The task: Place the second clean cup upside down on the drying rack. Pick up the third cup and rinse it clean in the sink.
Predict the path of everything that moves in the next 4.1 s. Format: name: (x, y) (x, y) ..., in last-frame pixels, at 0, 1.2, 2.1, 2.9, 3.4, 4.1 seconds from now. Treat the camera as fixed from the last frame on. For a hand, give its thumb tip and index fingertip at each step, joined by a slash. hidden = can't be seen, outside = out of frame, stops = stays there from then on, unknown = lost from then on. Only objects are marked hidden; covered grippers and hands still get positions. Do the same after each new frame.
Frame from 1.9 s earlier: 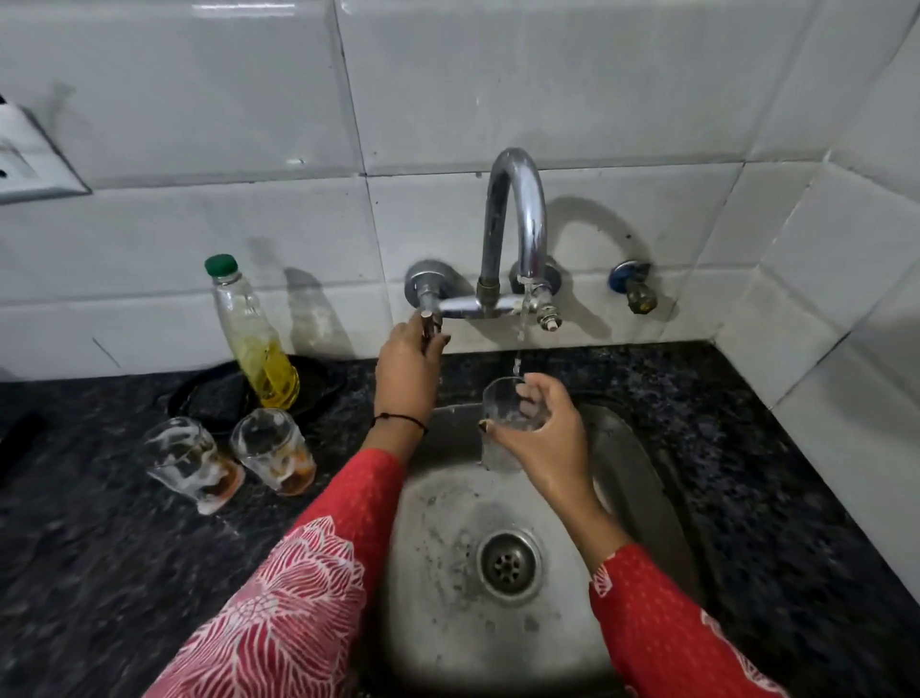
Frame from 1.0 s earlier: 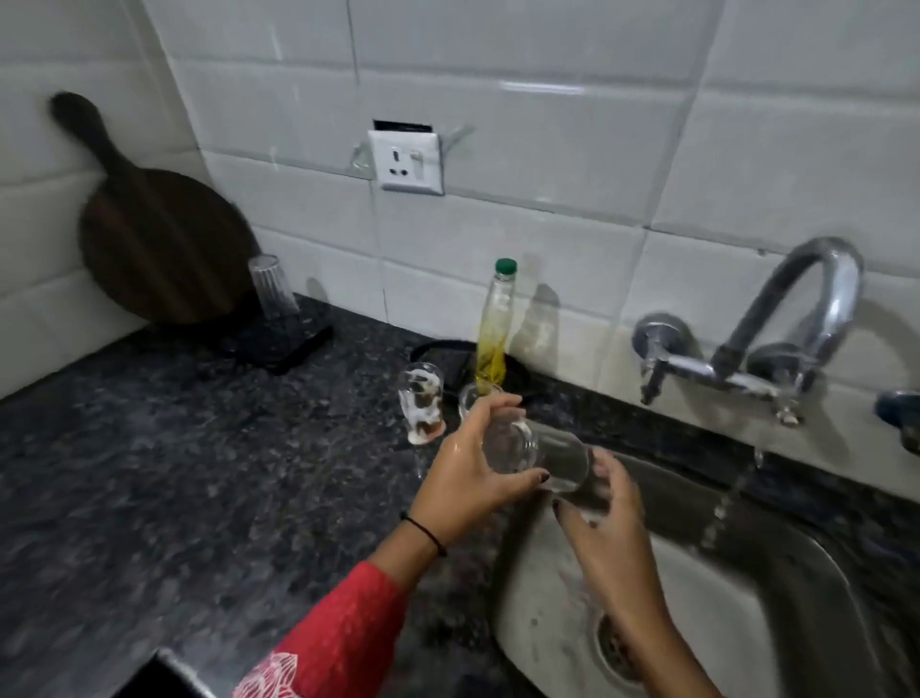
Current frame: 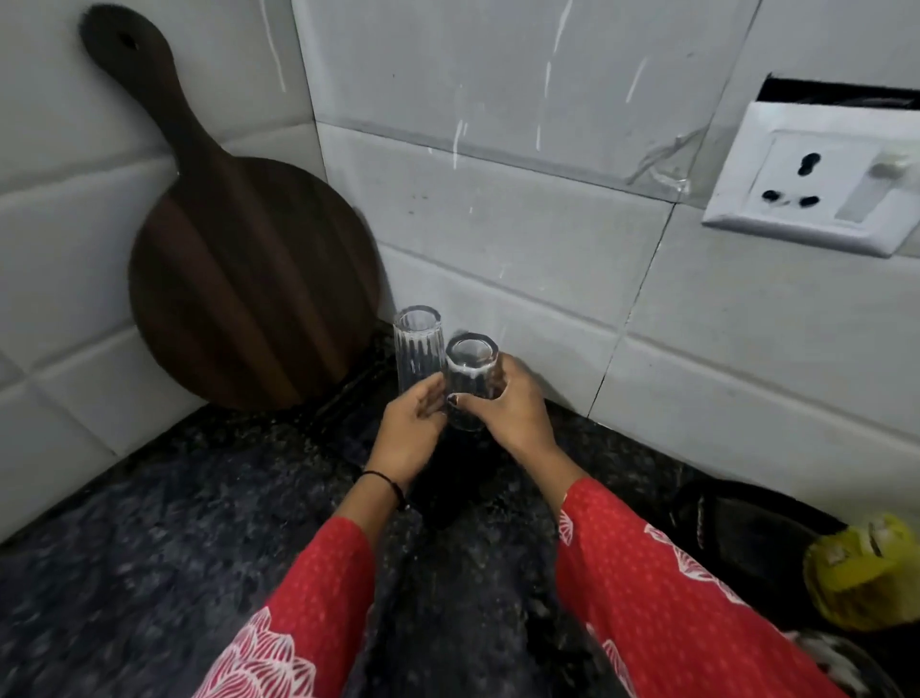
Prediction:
left hand: (442, 420)/(439, 376) outside outside outside outside outside
right hand: (451, 400)/(475, 368) outside outside outside outside outside

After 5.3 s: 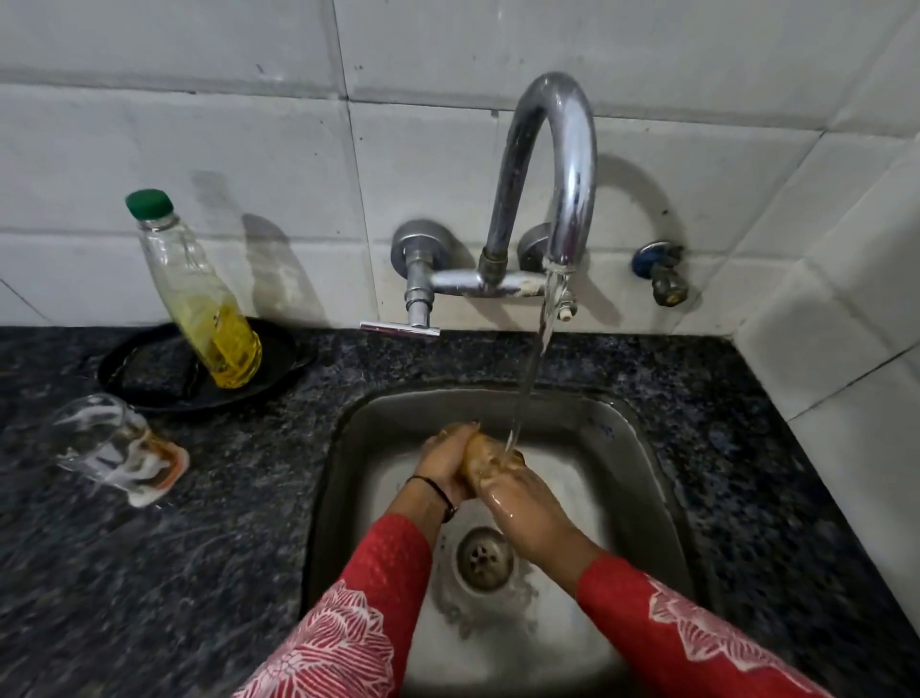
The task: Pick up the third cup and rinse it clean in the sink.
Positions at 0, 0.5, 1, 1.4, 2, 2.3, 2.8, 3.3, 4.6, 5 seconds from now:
clear drinking glass: (489, 459) (485, 456) (490, 451) (506, 448) (491, 459) (492, 457) (496, 455) (483, 456) (508, 451) (506, 449)
left hand: (480, 423)/(481, 433) (475, 415)/(500, 445) (483, 406)/(498, 433) (485, 405)/(514, 431) (458, 414)/(509, 448) (463, 414)/(506, 435) (458, 416)/(489, 425) (476, 420)/(513, 429) (533, 467)/(536, 446) (543, 492)/(514, 421)
right hand: (466, 465)/(454, 474) (460, 459)/(442, 451) (500, 501)/(494, 485) (475, 454)/(465, 461) (507, 503)/(487, 469) (472, 450)/(467, 448) (524, 450)/(513, 451) (525, 410)/(512, 425) (505, 389)/(511, 419) (491, 423)/(502, 426)

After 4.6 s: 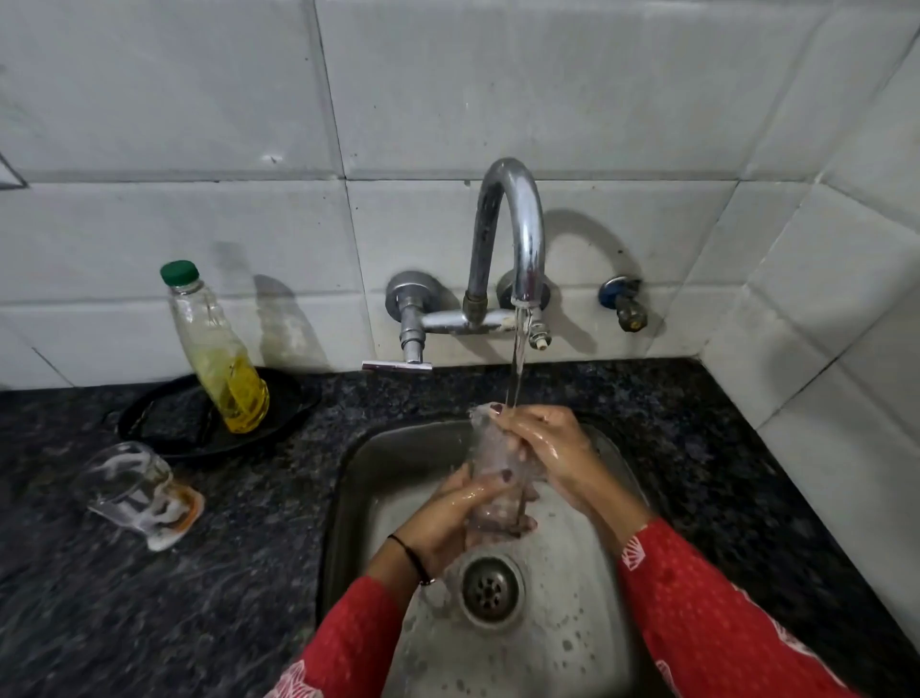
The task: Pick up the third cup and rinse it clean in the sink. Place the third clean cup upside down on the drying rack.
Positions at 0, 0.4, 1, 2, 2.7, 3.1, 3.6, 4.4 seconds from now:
clear drinking glass: (499, 468) (498, 468) (490, 471) (478, 468) (503, 470) (502, 452) (488, 501) (423, 632)
chrome tap handle: (397, 366) (397, 366) (397, 366) (397, 366) (397, 366) (397, 366) (412, 353) (412, 356)
left hand: (521, 479)/(525, 463) (534, 505)/(503, 442) (489, 487)/(468, 448) (436, 462)/(495, 487) (453, 459)/(508, 488) (466, 448)/(484, 445) (422, 362)/(399, 331) (437, 636)/(403, 570)
right hand: (492, 413)/(499, 438) (482, 445)/(492, 446) (518, 437)/(522, 427) (475, 428)/(489, 438) (467, 471)/(487, 396) (469, 464)/(501, 406) (467, 455)/(489, 435) (464, 572)/(427, 614)

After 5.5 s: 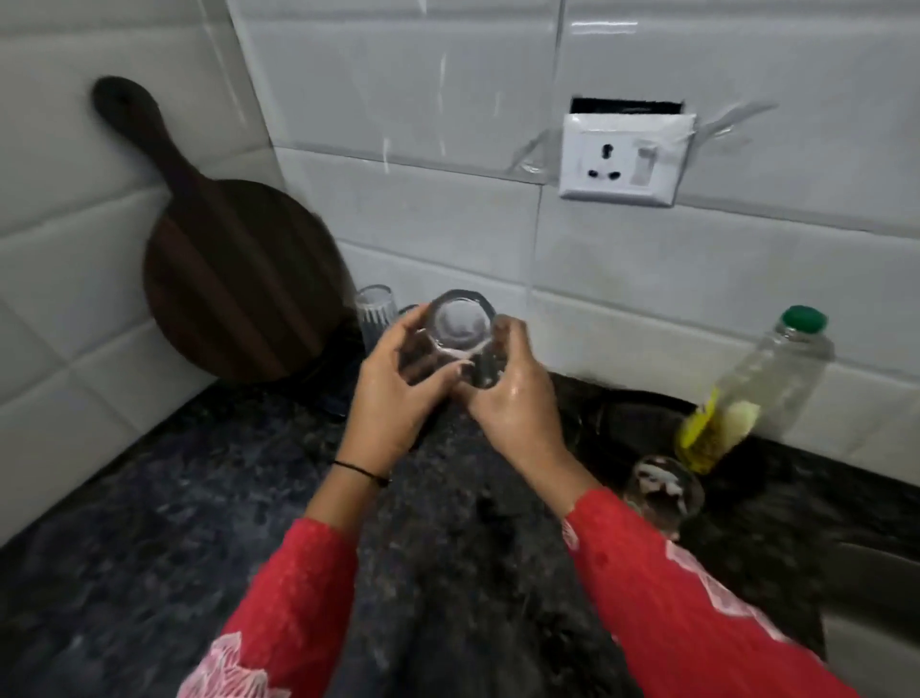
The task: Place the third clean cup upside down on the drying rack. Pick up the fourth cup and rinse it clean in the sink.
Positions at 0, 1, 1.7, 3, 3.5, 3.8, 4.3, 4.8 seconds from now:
clear drinking glass: (464, 338) (322, 351) (402, 389) hidden hidden hidden hidden hidden
clear drinking glass: (661, 496) (661, 496) (778, 575) outside outside outside outside outside
left hand: (462, 371)/(438, 313) (343, 367)/(330, 340) (763, 558)/(771, 545) outside outside outside outside outside
right hand: (442, 376)/(481, 330) (379, 378)/(391, 342) (750, 582)/(806, 545) outside outside unknown

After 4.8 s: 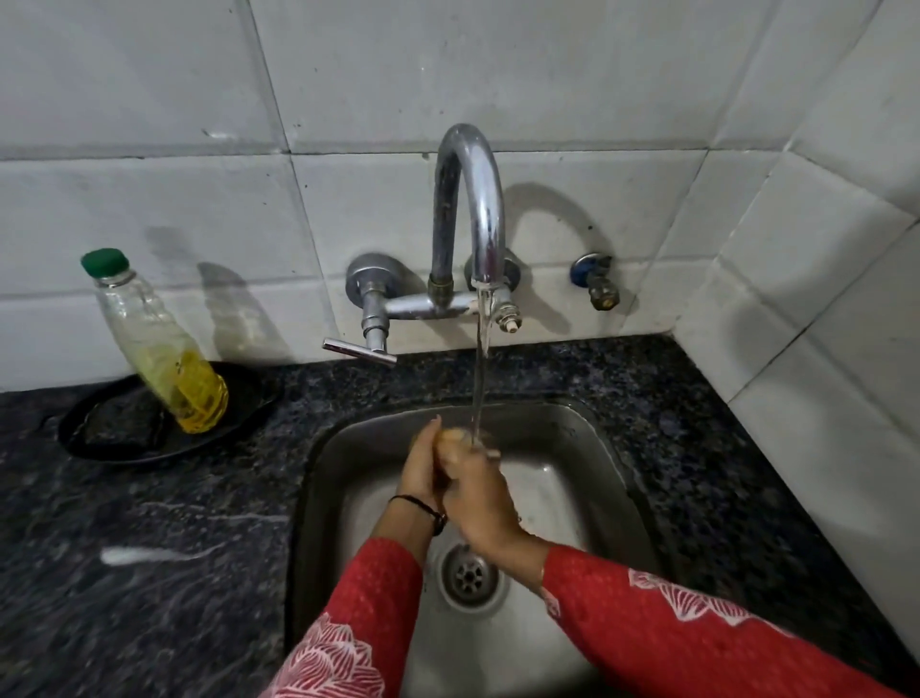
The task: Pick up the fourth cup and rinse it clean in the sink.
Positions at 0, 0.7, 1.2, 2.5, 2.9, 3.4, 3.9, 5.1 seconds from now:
clear drinking glass: (464, 452) (472, 468) (457, 461) (457, 458) (457, 461) (488, 477) (460, 491) (464, 455)
left hand: (443, 422)/(474, 442) (453, 428)/(477, 452) (440, 418)/(470, 446) (436, 423)/(468, 439) (429, 435)/(478, 449) (486, 430)/(484, 421) (457, 466)/(495, 476) (495, 480)/(468, 439)
right hand: (453, 465)/(445, 460) (440, 469)/(422, 467) (439, 478)/(424, 474) (438, 453)/(445, 446) (461, 472)/(455, 467) (527, 482)/(493, 480) (488, 424)/(493, 460) (459, 427)/(455, 437)

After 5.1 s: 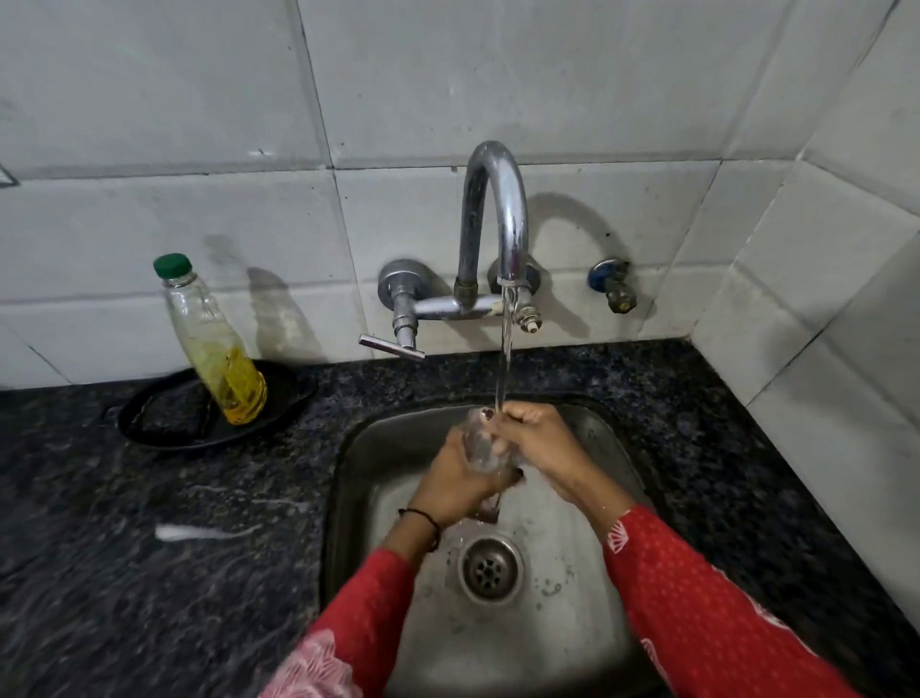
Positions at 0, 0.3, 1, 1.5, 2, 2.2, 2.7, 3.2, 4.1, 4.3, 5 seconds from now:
clear drinking glass: (487, 445) (477, 467) (479, 469) (495, 454) (489, 446) (488, 456) (498, 447) (474, 451) (494, 431) (495, 443) (481, 447)
left hand: (516, 469)/(490, 432) (501, 445)/(507, 444) (507, 473)/(495, 453) (523, 487)/(487, 422) (456, 455)/(467, 448) (460, 431)/(461, 425) (535, 457)/(519, 418) (485, 485)/(495, 471) (503, 465)/(503, 431) (466, 425)/(499, 429) (486, 486)/(470, 433)
right hand: (482, 419)/(478, 428) (482, 423)/(476, 436) (487, 428)/(482, 445) (469, 460)/(489, 416) (481, 432)/(497, 395) (514, 441)/(523, 421) (530, 437)/(494, 444) (461, 422)/(473, 421) (472, 449)/(490, 390) (488, 440)/(510, 389) (469, 426)/(490, 426)

